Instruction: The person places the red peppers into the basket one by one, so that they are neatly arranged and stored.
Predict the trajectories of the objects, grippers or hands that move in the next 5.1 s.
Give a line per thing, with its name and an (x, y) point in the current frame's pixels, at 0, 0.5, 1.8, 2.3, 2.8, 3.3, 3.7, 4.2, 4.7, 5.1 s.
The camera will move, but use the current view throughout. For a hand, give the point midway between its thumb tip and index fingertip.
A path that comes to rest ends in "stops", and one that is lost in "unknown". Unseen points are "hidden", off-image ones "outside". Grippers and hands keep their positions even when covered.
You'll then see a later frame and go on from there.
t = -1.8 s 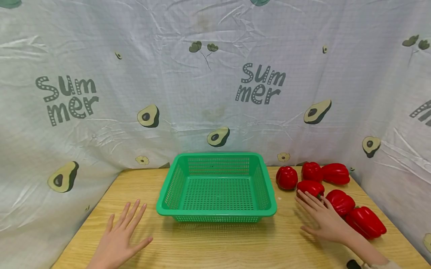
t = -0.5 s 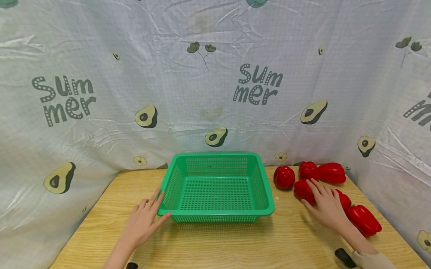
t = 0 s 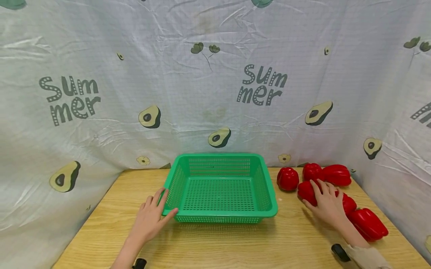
red bell pepper: (309, 191) (309, 192) (307, 190) (299, 186) (291, 178) (277, 173) (264, 169) (254, 168) (250, 168) (249, 170)
right hand: (305, 191) (303, 194) (300, 192) (289, 186) (280, 176) (267, 172) (254, 169) (245, 169) (242, 169) (240, 172)

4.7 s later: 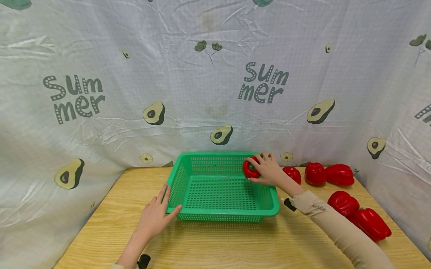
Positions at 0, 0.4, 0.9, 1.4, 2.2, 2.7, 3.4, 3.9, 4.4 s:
right hand: (244, 169) (242, 172) (241, 173) (240, 173) (240, 173) (243, 172) (265, 172) (284, 172) (286, 172)

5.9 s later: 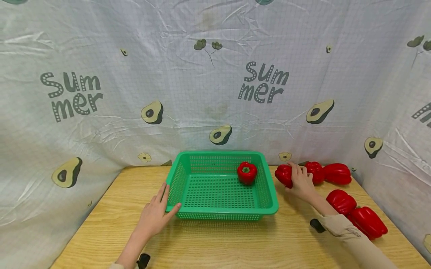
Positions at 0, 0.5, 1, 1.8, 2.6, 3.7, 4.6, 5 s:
red bell pepper: (286, 176) (284, 175) (282, 174) (267, 175) (255, 180) (250, 185) (249, 188) (249, 189)
right hand: (283, 176) (281, 175) (279, 173) (257, 175) (246, 182) (241, 188) (241, 190) (244, 188)

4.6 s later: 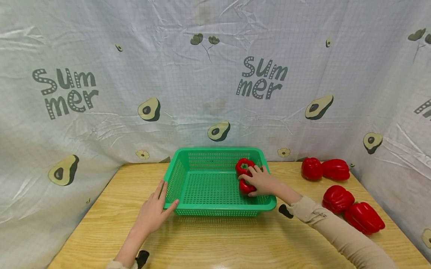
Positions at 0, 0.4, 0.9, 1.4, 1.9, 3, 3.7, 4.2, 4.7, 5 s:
red bell pepper: (338, 199) (338, 199) (338, 199) (338, 199) (338, 199) (335, 200) (329, 203) (326, 205) (323, 205) (313, 204)
right hand: (240, 188) (242, 185) (254, 185) (282, 192) (311, 196) (336, 192) (322, 202) (316, 199) (310, 200) (301, 199)

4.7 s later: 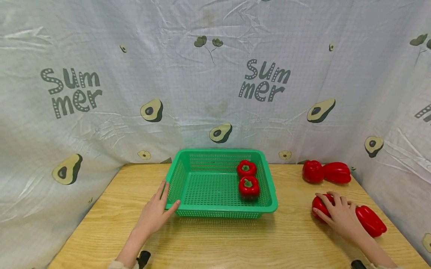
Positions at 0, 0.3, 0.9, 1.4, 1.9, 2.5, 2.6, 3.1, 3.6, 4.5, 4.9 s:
red bell pepper: (324, 207) (314, 206) (292, 196) (287, 184) (268, 166) (236, 154) (232, 155) (225, 163) (227, 168) stops
right hand: (311, 202) (302, 201) (282, 191) (275, 182) (256, 167) (226, 150) (222, 151) (215, 160) (215, 167) (216, 173) (219, 172)

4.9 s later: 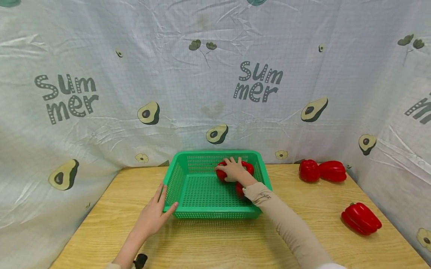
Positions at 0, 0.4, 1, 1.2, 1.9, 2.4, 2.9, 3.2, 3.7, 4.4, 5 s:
red bell pepper: (361, 218) (361, 218) (361, 218) (361, 218) (361, 218) (361, 218) (361, 218) (356, 216) (356, 217) (337, 211) (313, 207)
right hand: (216, 173) (215, 170) (226, 171) (238, 178) (282, 193) (326, 198) (337, 207) (337, 209) (339, 212) (327, 209) (304, 208)

